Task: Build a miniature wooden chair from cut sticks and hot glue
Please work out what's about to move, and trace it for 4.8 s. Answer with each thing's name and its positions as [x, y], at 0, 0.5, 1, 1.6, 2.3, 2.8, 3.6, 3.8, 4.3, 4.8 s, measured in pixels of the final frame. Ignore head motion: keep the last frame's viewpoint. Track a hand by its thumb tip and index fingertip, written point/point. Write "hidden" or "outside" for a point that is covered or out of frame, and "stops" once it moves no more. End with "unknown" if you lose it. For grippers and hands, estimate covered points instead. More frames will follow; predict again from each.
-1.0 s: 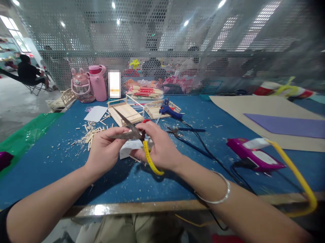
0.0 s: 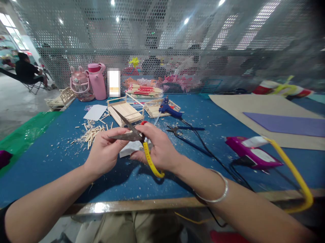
left hand: [132, 137]/[134, 135] [132, 138]/[135, 135] [132, 135]/[136, 138] [132, 138]/[135, 138] [131, 138]/[136, 136] [131, 135]/[136, 136] [128, 133]/[131, 130] [126, 133]/[131, 132] [128, 135]/[134, 135] [129, 134]/[133, 136]
right hand: [129, 159]/[131, 133] [128, 161]/[132, 130] [132, 161]/[135, 133] [131, 167]/[132, 130] [135, 162]/[135, 134] [136, 152]/[137, 135] [129, 159]/[135, 128] [130, 160]/[135, 128] [130, 162]/[134, 130] [132, 160]/[133, 134]

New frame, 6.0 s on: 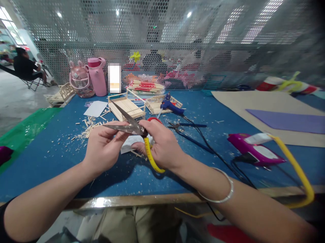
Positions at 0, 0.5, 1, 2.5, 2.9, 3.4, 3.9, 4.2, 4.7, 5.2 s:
scissors with yellow and red handles: [144, 133] [147, 127] [144, 130] [187, 160] stops
short wooden stick: hidden [131, 122] hidden [135, 130] [144, 132] [152, 134] [150, 133] [150, 135] hidden hidden
left hand: [131, 128]/[138, 130] [131, 122]/[132, 123] [130, 126]/[131, 125] [139, 127]/[137, 137] [137, 142]/[142, 136] [138, 145]/[148, 135] [135, 146]/[147, 130] [136, 145]/[148, 141] [137, 147]/[145, 149] [136, 147]/[145, 151]
right hand: [130, 147]/[135, 127] [132, 143]/[136, 123] [130, 151]/[136, 125] [134, 126]/[131, 127] [155, 129]/[147, 128] [158, 139]/[159, 143] [152, 140]/[154, 142] stops

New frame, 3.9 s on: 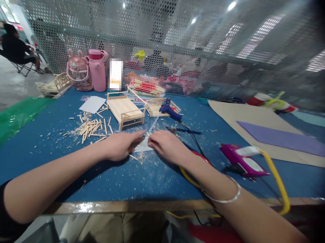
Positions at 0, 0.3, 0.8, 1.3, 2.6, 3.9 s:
short wooden stick: [147, 135] [147, 137] hidden hidden [147, 123] [126, 117]
miniature wooden stick chair frame: [125, 110] [125, 110] [125, 110] [125, 110] [125, 110] [132, 118]
left hand: [131, 147]/[145, 132] [133, 147]/[145, 143] [133, 149]/[141, 152] [132, 149]/[141, 153] [129, 126]/[131, 122] [126, 121]/[132, 118]
right hand: [148, 142]/[151, 145] [150, 142]/[152, 145] [153, 143]/[153, 148] [151, 142]/[153, 147] [149, 121]/[147, 124] [131, 117]/[125, 119]

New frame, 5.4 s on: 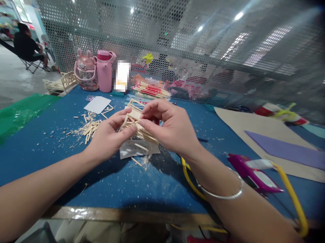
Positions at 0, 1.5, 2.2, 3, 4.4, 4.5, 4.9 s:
short wooden stick: [136, 121] [133, 119] [155, 140] hidden hidden hidden hidden
miniature wooden stick chair frame: [137, 123] [137, 122] [136, 115] stops
left hand: [137, 126]/[142, 121] [138, 122]/[142, 120] [127, 127]/[127, 110] [139, 148]/[142, 152] stops
right hand: [140, 121]/[142, 116] [138, 124]/[131, 125] [157, 137]/[158, 141] [150, 148]/[147, 150] [152, 149]/[147, 146] stops

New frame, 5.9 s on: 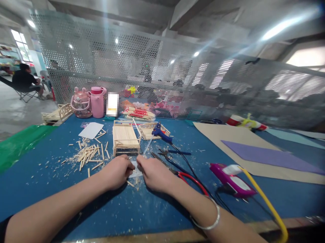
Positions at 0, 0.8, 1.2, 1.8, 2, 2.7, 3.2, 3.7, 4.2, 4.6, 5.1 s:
short wooden stick: hidden hidden [134, 161] [137, 162] [135, 157] [130, 138] [125, 143] [123, 145] [124, 145] [124, 145] [121, 145]
miniature wooden stick chair frame: [125, 138] [125, 138] [125, 138] [125, 138] [125, 138] [125, 138] [128, 145] stops
left hand: [129, 169]/[132, 177] [134, 173]/[134, 173] [133, 162]/[137, 164] [135, 165]/[138, 168] [133, 160]/[134, 164] [119, 143]/[110, 132] [125, 145]/[129, 145] [126, 150]/[130, 148] [125, 148]/[127, 153] stops
right hand: [144, 168]/[140, 166] [138, 163]/[141, 160] [135, 166]/[139, 161] [135, 160]/[140, 157] [135, 158]/[135, 161] [131, 139]/[130, 141] [130, 141]/[127, 143] [127, 149]/[125, 149] [128, 145]/[125, 148] [129, 145]/[128, 146] [127, 146]/[123, 146]

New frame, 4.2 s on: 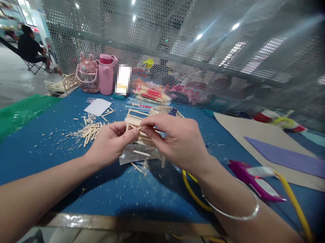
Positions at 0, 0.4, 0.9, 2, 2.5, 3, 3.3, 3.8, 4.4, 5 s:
short wooden stick: [139, 126] [140, 126] [134, 125] [136, 126] [131, 128] [132, 126] [132, 126] [132, 130] [135, 133] [134, 133]
miniature wooden stick chair frame: [140, 127] [140, 127] [140, 127] [144, 121] stops
blue hot glue gun: [173, 113] [173, 113] [173, 113] [173, 113] [173, 113] [176, 116] [198, 103] [202, 126] [188, 129] [185, 130]
left hand: [140, 130]/[140, 136] [140, 129]/[141, 136] [139, 128]/[141, 134] [139, 128]/[141, 126] [130, 123]/[131, 134] [122, 117]/[127, 133] [127, 122]/[126, 130] [132, 133]/[125, 132] [133, 136]/[124, 138] [134, 136]/[125, 137]
right hand: [145, 126]/[140, 129] [145, 126]/[144, 128] [144, 127]/[137, 127] [143, 126]/[139, 129] [179, 105]/[174, 103] [178, 127]/[176, 119] [187, 108]/[186, 109] [204, 134]/[183, 142] [190, 136]/[177, 144] [188, 137]/[177, 147]

